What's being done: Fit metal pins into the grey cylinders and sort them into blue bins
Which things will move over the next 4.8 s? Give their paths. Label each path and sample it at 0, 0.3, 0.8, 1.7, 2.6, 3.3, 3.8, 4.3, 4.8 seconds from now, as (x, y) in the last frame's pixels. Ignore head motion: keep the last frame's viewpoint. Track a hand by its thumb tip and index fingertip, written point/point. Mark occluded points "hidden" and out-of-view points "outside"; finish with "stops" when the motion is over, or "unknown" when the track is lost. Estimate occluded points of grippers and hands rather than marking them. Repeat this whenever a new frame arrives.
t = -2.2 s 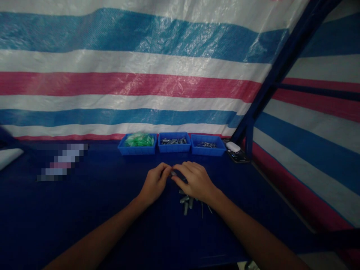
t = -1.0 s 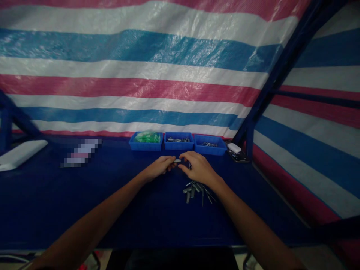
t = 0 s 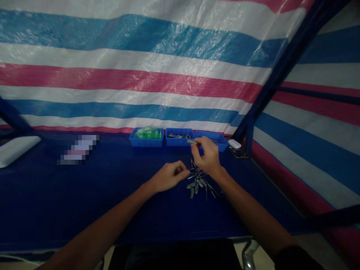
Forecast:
grey cylinder: (190, 186) (187, 180) (177, 158) (177, 157) hidden hidden hidden hidden hidden
metal pin: hidden hidden hidden hidden (191, 170) (180, 159) (203, 137) hidden hidden
metal pin: hidden hidden hidden hidden hidden hidden hidden (191, 172) (188, 161)
left hand: (189, 171)/(185, 175) (182, 178)/(187, 177) (174, 156)/(174, 164) (174, 156)/(174, 164) (188, 170)/(186, 170) (177, 156)/(176, 164) (188, 169)/(191, 167) (188, 172)/(188, 171) (182, 163)/(183, 164)
right hand: (192, 144)/(190, 143) (192, 134)/(194, 129) (180, 164)/(178, 157) (178, 162)/(176, 156) (196, 150)/(196, 146) (185, 157)/(184, 160) (208, 139)/(207, 137) (193, 151)/(194, 145) (189, 154)/(189, 154)

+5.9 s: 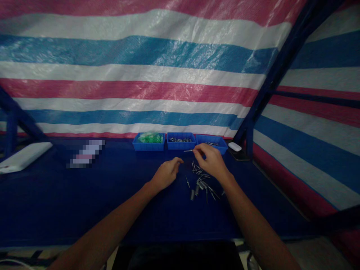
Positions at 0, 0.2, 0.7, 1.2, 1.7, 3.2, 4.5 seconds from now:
metal pin: (188, 182) (191, 184) (178, 160) (180, 162) (181, 168) hidden hidden
left hand: (179, 164)/(184, 163) (186, 182)/(189, 181) (174, 161)/(175, 162) (178, 163)/(178, 167) (179, 168)/(178, 173) (192, 168)/(193, 167) (184, 163)/(185, 164)
right hand: (195, 149)/(194, 151) (210, 139)/(216, 134) (181, 162)/(179, 157) (183, 163)/(183, 164) (183, 167)/(183, 170) (193, 156)/(193, 155) (192, 153)/(192, 151)

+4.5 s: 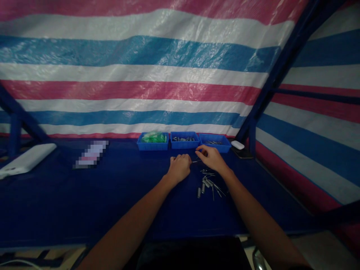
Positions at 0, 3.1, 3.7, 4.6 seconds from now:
left hand: (189, 162)/(189, 164) (197, 166)/(196, 167) (186, 155)/(185, 161) (204, 161)/(203, 156)

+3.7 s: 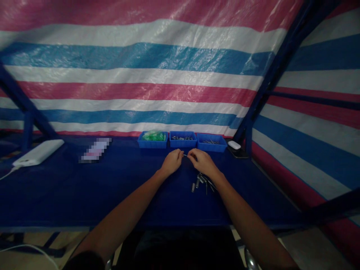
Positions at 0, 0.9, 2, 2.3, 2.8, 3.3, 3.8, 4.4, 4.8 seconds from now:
grey cylinder: (193, 187) (193, 187) (193, 187) (193, 187) (193, 187) (185, 176) (189, 167) (192, 144) hidden
metal pin: hidden hidden (188, 156) (190, 155) (208, 136) hidden hidden hidden hidden
left hand: (183, 152)/(182, 159) (200, 158)/(199, 154) (181, 157)/(184, 159) (187, 156)/(189, 158) (191, 159)/(189, 161) (188, 174)/(188, 178) (188, 165)/(188, 168) (187, 153)/(189, 161) (193, 172)/(197, 173)
right hand: (189, 156)/(188, 157) (203, 151)/(202, 153) (193, 157)/(190, 156) (192, 157)/(190, 156) (210, 139)/(211, 138) (216, 143)/(219, 139) (199, 151)/(198, 148) (195, 147)/(192, 145) (194, 136)/(195, 132)

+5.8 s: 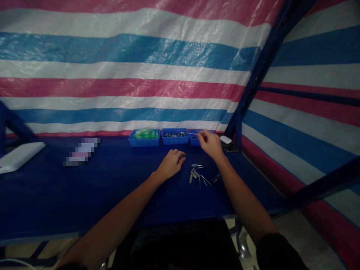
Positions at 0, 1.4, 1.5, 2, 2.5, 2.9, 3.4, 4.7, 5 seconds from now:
metal pin: hidden hidden hidden hidden (180, 154) (194, 134) hidden hidden hidden
metal pin: hidden hidden hidden (186, 169) (186, 169) (186, 169) (182, 157) hidden hidden
metal pin: hidden hidden hidden hidden hidden (193, 165) (193, 165) hidden (180, 154)
left hand: (184, 157)/(185, 155) (188, 163)/(187, 162) (192, 167)/(188, 165) (179, 163)/(180, 163) (176, 152)/(176, 154) (180, 158)/(181, 160) (177, 153)/(177, 157) (184, 167)/(184, 167) (176, 154)/(176, 159)
right hand: (197, 136)/(197, 137) (204, 135)/(204, 133) (203, 138)/(205, 134) (188, 150)/(186, 147) (183, 156)/(184, 156) (197, 138)/(196, 138) (187, 150)/(186, 148) (187, 150)/(187, 153) (184, 153)/(184, 152)

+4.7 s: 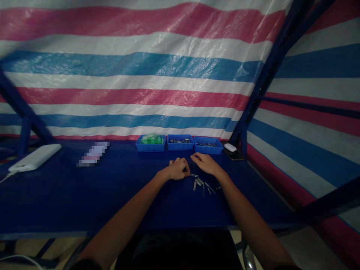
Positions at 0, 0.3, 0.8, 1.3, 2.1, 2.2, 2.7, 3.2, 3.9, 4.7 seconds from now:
metal pin: (194, 175) (194, 175) (194, 175) (193, 170) (188, 152) (214, 140) hidden hidden hidden hidden
grey cylinder: (195, 186) (195, 186) (195, 186) (195, 186) (195, 186) (195, 186) (191, 186) (188, 185) stops
grey cylinder: (199, 182) (199, 182) (199, 182) (199, 182) (199, 182) (199, 182) (193, 180) (187, 178) stops
grey cylinder: (201, 181) (201, 181) (201, 181) (201, 181) (201, 181) (201, 181) (195, 177) (190, 174) stops
bunch of metal pins: (208, 188) (208, 188) (208, 188) (208, 188) (208, 188) (208, 188) (201, 185) (194, 181) stops
metal pin: (219, 188) (219, 188) (219, 188) (219, 188) (219, 188) (219, 188) (219, 188) (196, 170) (191, 162) (187, 164)
left hand: (189, 174)/(188, 174) (181, 160)/(181, 165) (182, 156)/(181, 164) (191, 168)/(189, 171) (185, 155)/(187, 161) (192, 164)/(193, 162) (207, 191)/(206, 186) (187, 167)/(190, 169) (185, 163)/(186, 157) (183, 160)/(184, 161)
right hand: (191, 157)/(192, 160) (188, 160)/(188, 159) (189, 157)/(190, 159) (196, 151)/(196, 150) (194, 148)/(195, 153) (204, 137)/(205, 140) (220, 187)/(217, 178) (199, 174)/(193, 168) (195, 162)/(191, 159) (188, 157)/(188, 157)

